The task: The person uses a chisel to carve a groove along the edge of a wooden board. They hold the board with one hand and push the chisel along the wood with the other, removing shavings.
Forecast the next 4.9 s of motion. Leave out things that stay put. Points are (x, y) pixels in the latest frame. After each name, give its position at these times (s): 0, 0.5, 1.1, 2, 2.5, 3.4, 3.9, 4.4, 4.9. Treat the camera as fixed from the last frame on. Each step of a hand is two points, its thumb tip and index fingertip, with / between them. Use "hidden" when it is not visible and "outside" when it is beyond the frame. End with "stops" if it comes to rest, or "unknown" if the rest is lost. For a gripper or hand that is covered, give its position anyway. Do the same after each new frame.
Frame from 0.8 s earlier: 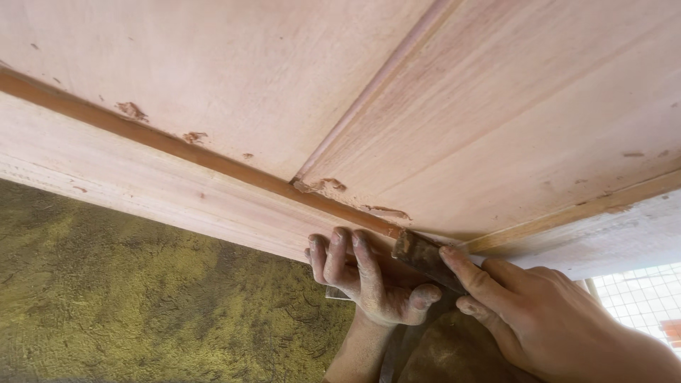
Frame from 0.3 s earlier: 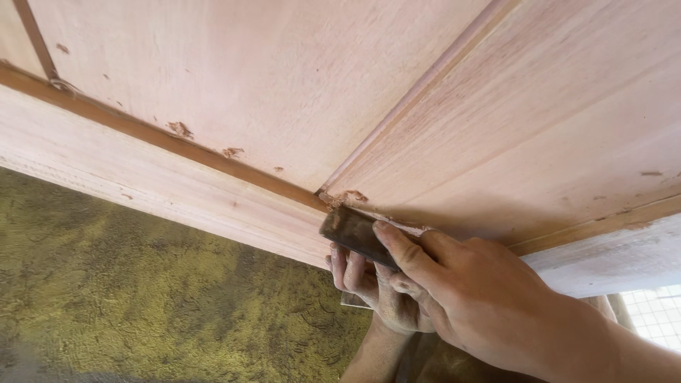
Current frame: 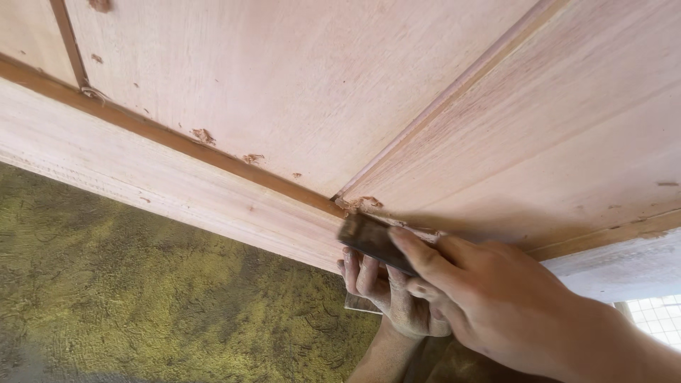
steel chisel with yellow and black handle: (392, 247) (369, 244) (648, 304) outside (581, 246) (600, 188) (447, 141) (422, 153) (454, 204)
left hand: (433, 298)/(397, 260) (422, 293)/(404, 254) (411, 213)/(409, 200) (470, 274)/(429, 226) (542, 290)/(432, 255) (558, 249)/(484, 244) (555, 234)/(493, 254) (634, 235)/(531, 236) (632, 232)/(525, 240)
right hand: (431, 302)/(396, 236) (417, 299)/(385, 232) (645, 339)/(657, 273) outside/(655, 218) (648, 250)/(578, 229) (667, 207)/(564, 167) (444, 138)/(420, 138) (434, 150)/(421, 156) (471, 212)/(437, 197)

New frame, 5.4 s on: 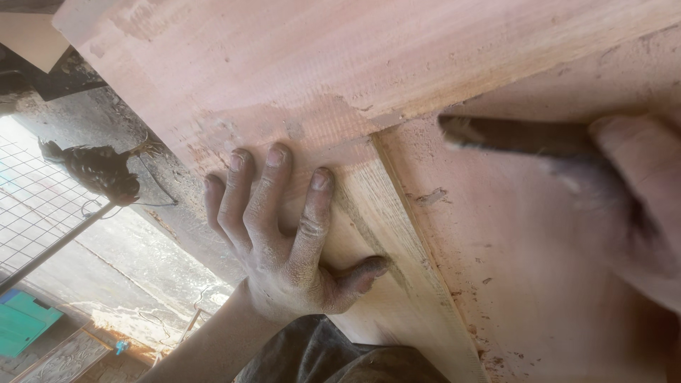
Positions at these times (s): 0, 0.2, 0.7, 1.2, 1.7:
steel chisel with yellow and black handle: (569, 139) (582, 103) (482, 120) (502, 291) outside
left hand: (386, 268)/(325, 173) (387, 266)/(325, 169) (385, 266)/(322, 171) (361, 270)/(307, 176) (390, 324)/(394, 284)
right hand: (498, 188)/(534, 165) (487, 160)/(525, 139) (465, 140)/(530, 105) (544, 298)/(591, 276) outside

